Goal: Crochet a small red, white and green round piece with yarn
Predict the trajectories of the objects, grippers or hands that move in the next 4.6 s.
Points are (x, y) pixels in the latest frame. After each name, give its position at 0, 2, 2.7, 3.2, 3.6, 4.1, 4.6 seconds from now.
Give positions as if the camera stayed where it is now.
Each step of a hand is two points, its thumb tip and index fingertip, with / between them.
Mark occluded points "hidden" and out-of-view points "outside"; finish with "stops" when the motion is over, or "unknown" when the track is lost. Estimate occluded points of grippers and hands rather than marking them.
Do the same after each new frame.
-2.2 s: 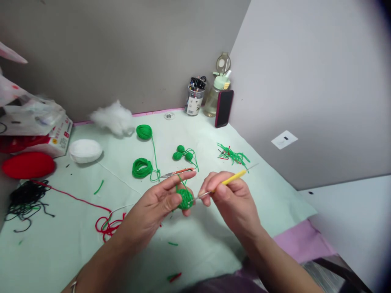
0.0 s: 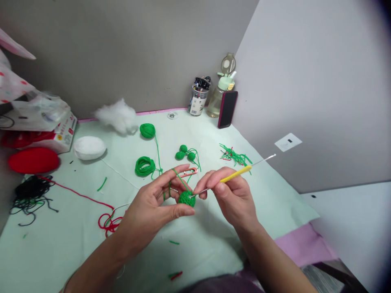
yellow-handled crochet hook: (231, 177) hidden (247, 188) (223, 231) (247, 197) (236, 201) (233, 178)
small green crocheted round piece: (186, 200) (195, 203) (191, 203) (196, 194) (188, 197) (192, 197) (186, 195)
left hand: (195, 204)/(190, 165) (197, 197)/(196, 172) (202, 209)/(199, 171) (200, 196)/(197, 172) (187, 186)/(197, 172) (199, 203)/(196, 171) (197, 199)/(194, 170)

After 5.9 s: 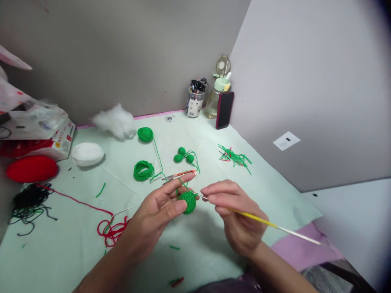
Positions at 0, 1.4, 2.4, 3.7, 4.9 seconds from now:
yellow-handled crochet hook: (247, 215) (229, 191) (229, 185) (231, 185) (225, 184)
left hand: (190, 198)/(194, 174) (193, 203)/(191, 168) (196, 200)/(193, 177) (193, 198)/(191, 178) (195, 201)/(171, 159)
right hand: (216, 206)/(206, 201) (208, 193)/(199, 192) (206, 185)/(201, 184) (211, 187)/(205, 187) (208, 190)/(203, 191)

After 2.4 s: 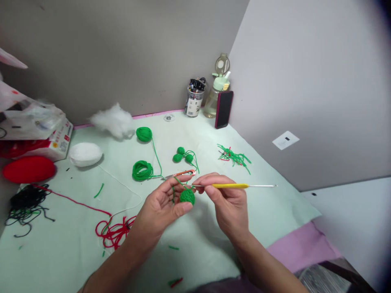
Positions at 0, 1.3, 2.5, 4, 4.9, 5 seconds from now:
yellow-handled crochet hook: (228, 186) (230, 185) (224, 185) (237, 195) (235, 198) (235, 199)
left hand: (195, 201)/(192, 177) (192, 198)/(189, 178) (194, 201)/(170, 159) (188, 199)/(169, 158) (193, 200)/(175, 165) (194, 200)/(175, 165)
right hand: (205, 186)/(199, 185) (210, 188)/(204, 187) (207, 191)/(201, 191) (215, 194)/(204, 196) (211, 199)/(204, 199) (211, 199)/(204, 198)

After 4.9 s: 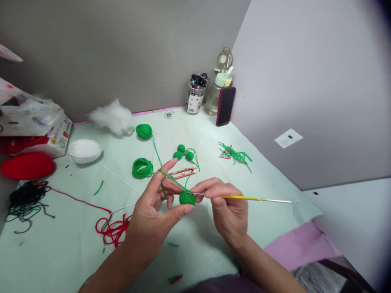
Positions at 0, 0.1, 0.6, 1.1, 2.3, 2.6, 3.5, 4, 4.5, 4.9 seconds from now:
yellow-handled crochet hook: (237, 197) (237, 198) (239, 201) (237, 201) (240, 198) (239, 197) (236, 240) (247, 199) (239, 187) (235, 183)
small green crocheted round piece: (187, 199) (188, 199) (190, 200) (191, 200) (188, 199) (187, 199) (196, 209) (186, 202) (182, 198) (186, 202)
left hand: (194, 199)/(175, 163) (194, 198)/(175, 163) (195, 201)/(174, 165) (199, 201)/(180, 168) (193, 198)/(181, 168) (194, 199)/(182, 170) (197, 202)/(189, 170) (190, 196)/(188, 167) (189, 199)/(185, 167) (189, 197)/(191, 169)
right hand: (212, 198)/(205, 198) (212, 198)/(205, 197) (214, 199)/(206, 197) (209, 196)/(202, 196) (213, 197)/(203, 198) (212, 198)/(200, 199) (205, 209)/(198, 206) (219, 197)/(212, 195) (222, 188)/(215, 189) (220, 185)/(214, 188)

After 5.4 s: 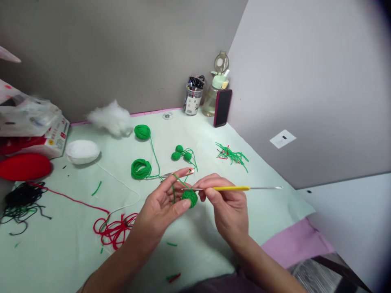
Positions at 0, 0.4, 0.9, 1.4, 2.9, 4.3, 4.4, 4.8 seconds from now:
yellow-handled crochet hook: (227, 189) (222, 187) (210, 219) (220, 179) (194, 222) (217, 179) (210, 182) (222, 176)
small green crocheted round piece: (190, 199) (188, 199) (186, 203) (174, 203) (178, 205) (178, 203) (179, 200) (175, 205)
left hand: (193, 196)/(190, 170) (189, 192)/(184, 165) (188, 188)/(183, 167) (181, 186)/(187, 169) (183, 182)/(184, 169) (183, 185)/(180, 165) (185, 186)/(178, 163) (182, 185)/(183, 168)
right hand: (207, 187)/(201, 188) (200, 189)/(194, 186) (188, 198)/(178, 193) (204, 182)/(197, 185) (187, 196)/(172, 191) (199, 182)/(192, 183) (193, 184)/(186, 185) (208, 177)/(202, 180)

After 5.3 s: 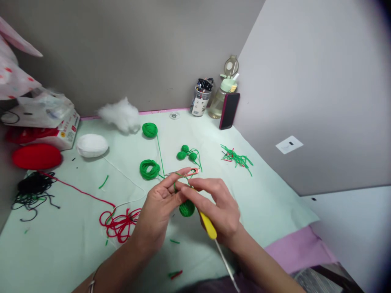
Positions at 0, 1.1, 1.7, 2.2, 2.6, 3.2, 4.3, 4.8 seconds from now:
yellow-handled crochet hook: (207, 224) (216, 186) (152, 165) (98, 152) (105, 169) (105, 177) (180, 146) (171, 158)
small green crocheted round piece: (187, 208) (179, 201) (131, 174) (111, 166) (119, 172) (123, 176) (135, 182) (125, 172)
red-handled thread snips: (186, 173) (186, 173) (180, 174) (169, 165) (150, 165) (151, 166) (143, 184) (143, 184)
loose coil of green yarn: (150, 169) (156, 175) (150, 178) stops
left hand: (194, 184)/(192, 169) (189, 177)/(191, 174) (132, 157)/(134, 145) (104, 152)/(101, 141) (109, 158)/(107, 149) (113, 159)/(109, 153) (148, 153)/(149, 146) (145, 156)/(149, 155)
right hand: (195, 195)/(183, 190) (194, 184)/(188, 183) (186, 172)/(181, 170) (173, 161)/(164, 166) (144, 172)/(144, 171) (147, 175)/(156, 169) (176, 139)/(153, 126) (148, 163)/(161, 174)

